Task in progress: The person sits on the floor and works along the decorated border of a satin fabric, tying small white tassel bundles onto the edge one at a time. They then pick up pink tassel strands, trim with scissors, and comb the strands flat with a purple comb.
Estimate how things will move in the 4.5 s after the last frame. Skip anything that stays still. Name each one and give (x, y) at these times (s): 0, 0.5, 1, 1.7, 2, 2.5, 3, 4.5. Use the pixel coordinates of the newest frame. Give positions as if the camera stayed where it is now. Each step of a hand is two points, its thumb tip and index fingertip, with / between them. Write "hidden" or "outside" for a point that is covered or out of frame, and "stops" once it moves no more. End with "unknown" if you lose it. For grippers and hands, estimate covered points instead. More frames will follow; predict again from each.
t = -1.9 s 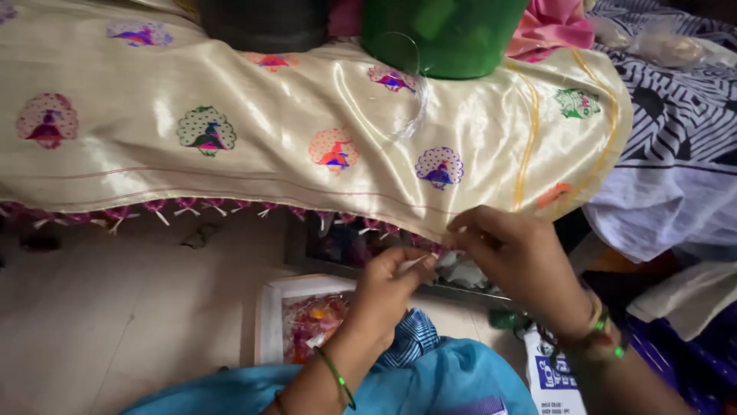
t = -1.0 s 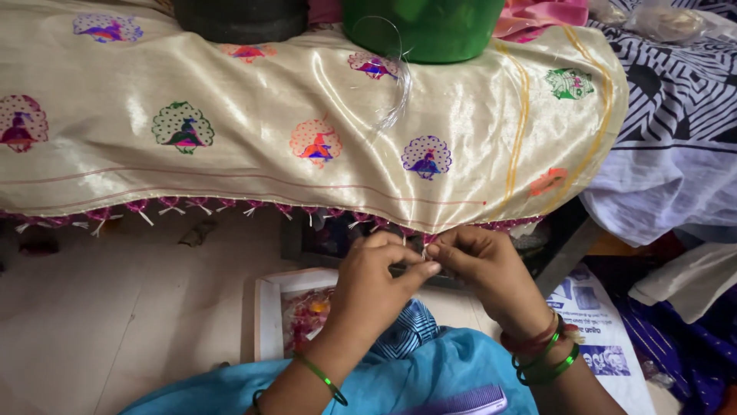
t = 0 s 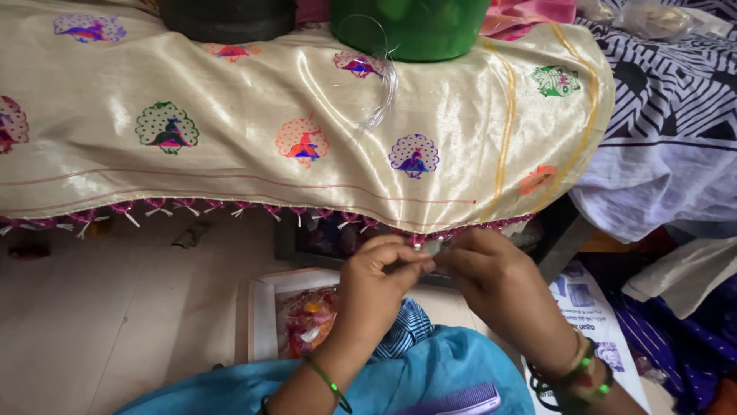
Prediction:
white tassel thread bundle: (418, 258) (408, 285) (405, 282) (414, 256) (416, 257) (411, 262) (407, 279) (406, 259)
left hand: (425, 269)/(422, 257) (417, 257)/(416, 255) (413, 257)/(415, 255) (418, 268)/(414, 263) (421, 266)/(411, 258) (426, 277)/(420, 266) (398, 249)/(402, 232) (407, 250)/(409, 251)
right hand: (450, 272)/(440, 261) (434, 261)/(425, 239) (430, 267)/(428, 251) (446, 256)/(436, 240) (446, 266)/(429, 249) (436, 232)/(443, 229) (438, 250)/(436, 246) (427, 246)/(421, 210)

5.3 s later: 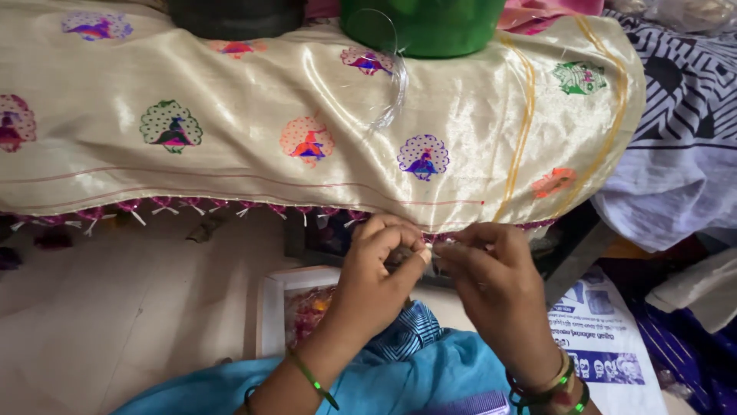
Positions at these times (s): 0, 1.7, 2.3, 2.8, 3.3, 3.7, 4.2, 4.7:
white tassel thread bundle: (425, 258) (413, 265) (413, 302) (419, 286) (407, 287) (411, 289) (411, 280) (405, 306)
black-handled scissors: hidden hidden hidden (487, 330) (516, 338) (548, 323) (502, 292) (504, 292)
left hand: (426, 257)/(420, 252) (413, 264)/(412, 261) (421, 258)/(417, 259) (411, 270)/(410, 273) (412, 257)/(407, 242) (424, 263)/(431, 262) (414, 274)/(425, 273) (414, 273)/(424, 273)

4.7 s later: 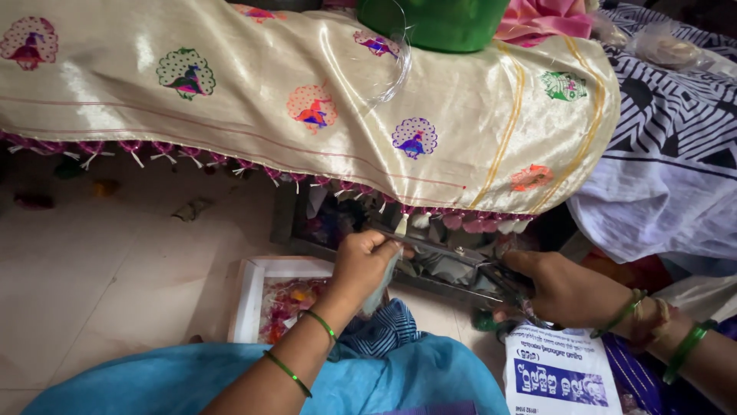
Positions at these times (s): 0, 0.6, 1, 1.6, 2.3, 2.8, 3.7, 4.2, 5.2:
white tassel thread bundle: (385, 277) (342, 290) (379, 302) (331, 305) (376, 288) (418, 273) (479, 290) (477, 342) (485, 345)
black-handled scissors: (484, 265) (467, 391) hidden hidden hidden hidden hidden hidden hidden
left hand: (398, 244)/(407, 246) (360, 259)/(369, 262) (397, 274)/(409, 284) (295, 309)/(300, 311) (327, 321)/(333, 287) (309, 319)/(317, 301) unknown
right hand: (494, 318)/(490, 261) outside/(498, 395) (401, 382)/(395, 331) (371, 304)/(368, 295) (323, 312)/(327, 292) (492, 255)/(492, 252) (546, 263)/(552, 262) (424, 309)/(422, 312) (422, 310)/(424, 312)

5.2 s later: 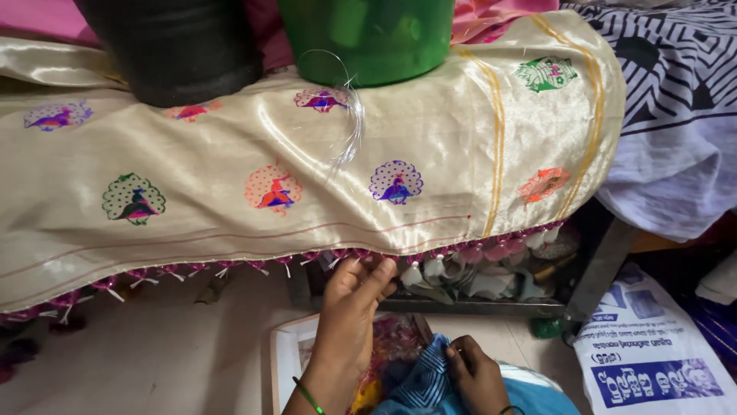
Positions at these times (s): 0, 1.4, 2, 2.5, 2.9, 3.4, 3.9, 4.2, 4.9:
white tassel thread bundle: (527, 377) (523, 381) (515, 378) (517, 377) (510, 377) hidden hidden hidden (246, 269)
left hand: (384, 264)/(384, 262) (355, 262)/(356, 256) (317, 267)/(318, 269) (292, 270)/(296, 265) (272, 272)/(278, 267) (270, 291)/(275, 289) (265, 302)/(266, 302) (257, 307)/(251, 305) (265, 304)/(260, 306)
right hand: (448, 351)/(451, 351) (444, 354)/(447, 357) (442, 354)/(445, 355) (443, 353)/(447, 353) (431, 341)/(435, 335) (299, 293)/(299, 281) (271, 312)/(278, 289) (249, 311)/(239, 292) (259, 213)/(263, 203)

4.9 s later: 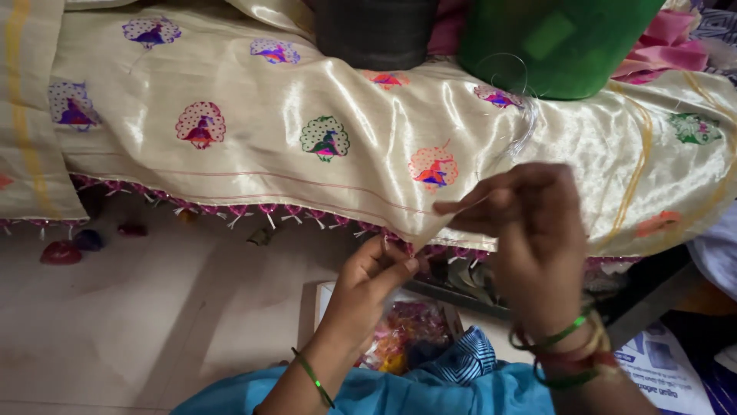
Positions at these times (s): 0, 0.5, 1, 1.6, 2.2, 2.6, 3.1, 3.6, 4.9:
white tassel thread bundle: (431, 232) (457, 223) (428, 311) (408, 279) (409, 298) (416, 297) (424, 308) (393, 303) (409, 266)
left hand: (413, 264)/(408, 264) (406, 254)/(401, 255) (403, 263)/(414, 262) (405, 280)/(419, 281) (402, 248)/(412, 255) (406, 245)/(416, 252) (399, 260)/(407, 265) (401, 262)/(414, 265) (411, 251)/(422, 259)
right hand: (498, 192)/(500, 185) (589, 172)/(603, 161) (505, 358)/(506, 342) (426, 264)/(415, 265) (422, 298)/(402, 313) (430, 332)/(413, 354) (442, 352)/(427, 373) (382, 368)/(380, 362) (417, 270)/(404, 280)

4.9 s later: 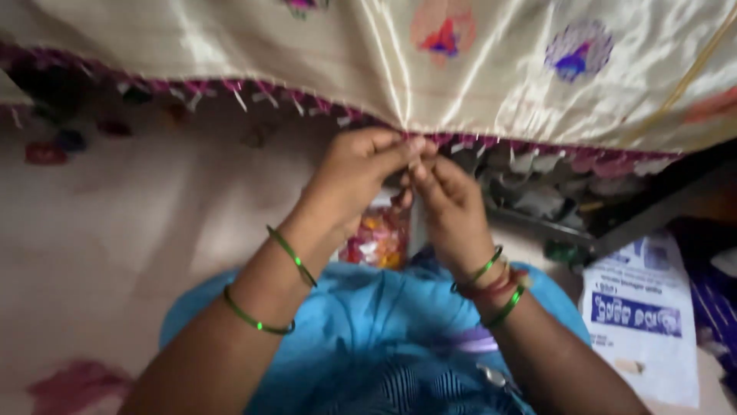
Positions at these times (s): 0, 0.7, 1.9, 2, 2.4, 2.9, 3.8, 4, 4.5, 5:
white tassel thread bundle: (413, 165) (428, 185) (403, 160) (403, 165) (401, 179) (416, 169) (386, 176) (368, 181) (382, 163) (382, 177)
purple comb: (464, 341) (464, 341) (464, 341) (464, 341) (464, 341) (464, 341) (474, 149) (481, 164) (464, 197) hidden
left hand: (417, 144)/(430, 155) (395, 138)/(409, 142) (401, 153)/(414, 164) (397, 157)/(405, 167) (405, 144)/(413, 147) (412, 140)/(423, 147) (393, 132)/(403, 144) (390, 131)/(399, 142) (394, 128)/(403, 143) (391, 153)/(401, 157)
right hand: (422, 170)/(406, 181) (446, 181)/(415, 207) (414, 140)/(398, 142) (410, 133)/(391, 145) (411, 155)/(393, 166) (427, 180)/(417, 189) (465, 205)/(420, 157) (452, 203)/(412, 158) (449, 233)/(405, 209) (433, 228)/(417, 213)

